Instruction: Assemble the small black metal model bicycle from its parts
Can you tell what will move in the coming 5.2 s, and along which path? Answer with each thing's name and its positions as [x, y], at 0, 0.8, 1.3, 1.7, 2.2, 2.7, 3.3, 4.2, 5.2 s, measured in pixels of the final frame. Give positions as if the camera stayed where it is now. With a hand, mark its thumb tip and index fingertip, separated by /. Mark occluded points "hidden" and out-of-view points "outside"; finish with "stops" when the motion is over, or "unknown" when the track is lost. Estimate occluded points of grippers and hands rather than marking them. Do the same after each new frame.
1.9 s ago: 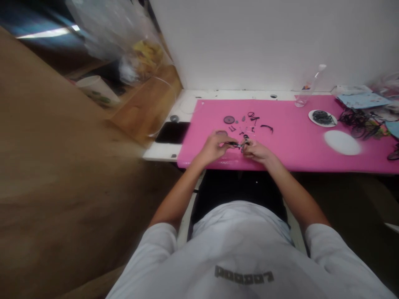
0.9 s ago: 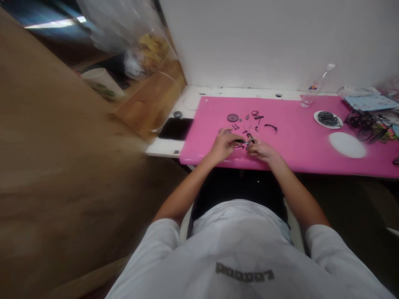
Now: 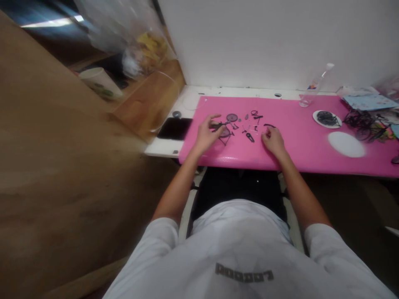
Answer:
black model bicycle frame: [224, 133] [226, 137] [226, 134] [220, 133] [227, 134] [227, 136] [230, 139] stops
small spoked model wheel: [225, 134] [225, 134] [232, 143] [234, 144] [242, 144] [247, 136] [238, 141] stops
thin black mini screwdriver: [268, 133] hidden hidden [262, 138] [262, 138] hidden hidden hidden hidden
left hand: [225, 127]/[221, 116] [222, 129]/[221, 126] [229, 131]/[226, 128] [224, 126]/[222, 123] [233, 136]/[232, 129] [232, 138]/[232, 135] [232, 139]/[235, 137] [234, 138]/[236, 137] [234, 137]/[235, 137]
right hand: [263, 134]/[263, 130] [253, 136]/[251, 135] [246, 140]/[243, 138] [234, 151]/[232, 147] [240, 149]/[236, 141] [244, 135]/[244, 137] [239, 141]/[238, 143] [241, 139]/[241, 142] [241, 141]/[237, 145]

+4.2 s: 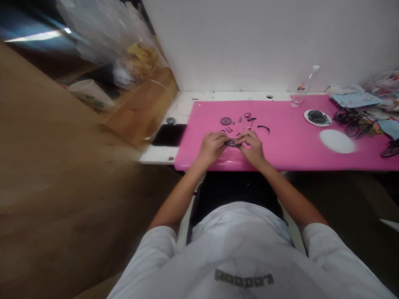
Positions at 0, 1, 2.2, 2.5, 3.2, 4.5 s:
black model bicycle frame: [227, 141] [226, 141] [225, 136] [225, 137] [224, 129] hidden
small spoked model wheel: [233, 144] [234, 144] [233, 142] [234, 143] [238, 136] hidden
left hand: [228, 141]/[230, 140] [229, 140]/[230, 140] [225, 138]/[228, 142] [226, 139]/[228, 142] [226, 139]/[216, 120] unknown
right hand: [235, 142]/[236, 145] [235, 144]/[232, 148] [240, 132]/[244, 131] [232, 138]/[233, 143] [237, 136]/[236, 135] [245, 134]/[242, 134]

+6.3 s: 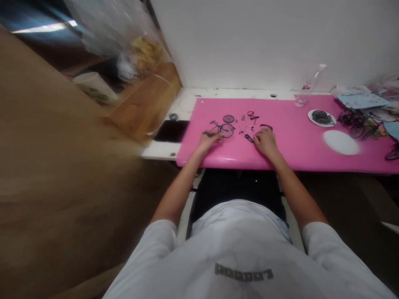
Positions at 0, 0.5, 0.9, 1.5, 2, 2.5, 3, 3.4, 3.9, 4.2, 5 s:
black model bicycle frame: [217, 128] [219, 128] [225, 129] [228, 132] [230, 133] [230, 133] [228, 132] [229, 132] [221, 130] [218, 129] [222, 132]
small spoked model wheel: [227, 130] [229, 130] [236, 133] [238, 135] [239, 136] [240, 137] [239, 137] [239, 138] [232, 132] [228, 130] [231, 133]
left hand: [224, 134]/[221, 135] [226, 134]/[223, 135] [232, 135]/[229, 138] [233, 137]/[229, 142] [236, 138]/[231, 144] [235, 137]/[231, 144] [236, 141]/[233, 142] [235, 143]/[234, 141] [230, 137]/[227, 137] [227, 135]/[223, 137] [231, 138]/[225, 137]
right hand: [255, 136]/[254, 141] [243, 138]/[246, 136] [238, 141]/[244, 138] [238, 142]/[246, 138] [240, 137]/[248, 132] [238, 138]/[241, 130] [238, 137]/[240, 130] [239, 135]/[239, 132] [246, 136]/[244, 131] [249, 138]/[245, 137] [249, 139]/[246, 137]

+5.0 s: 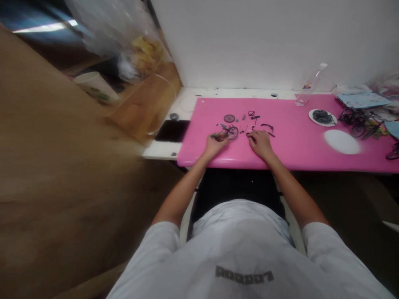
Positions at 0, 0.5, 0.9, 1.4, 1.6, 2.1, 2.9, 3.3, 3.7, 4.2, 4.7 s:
right hand: [250, 138]/[247, 137] [250, 138]/[247, 132] [249, 134]/[248, 129] [247, 127]/[248, 127] [249, 126]/[248, 127] [248, 126]/[247, 127] [239, 135]/[241, 136] [238, 138]/[239, 138] [238, 140]/[238, 139] stops

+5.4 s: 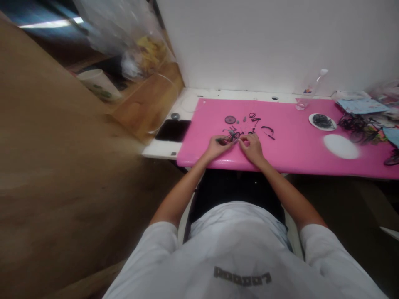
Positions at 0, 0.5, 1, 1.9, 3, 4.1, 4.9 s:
right hand: [238, 139]/[239, 141] [243, 134]/[244, 131] [244, 135]/[242, 135] [243, 135]/[242, 136] stops

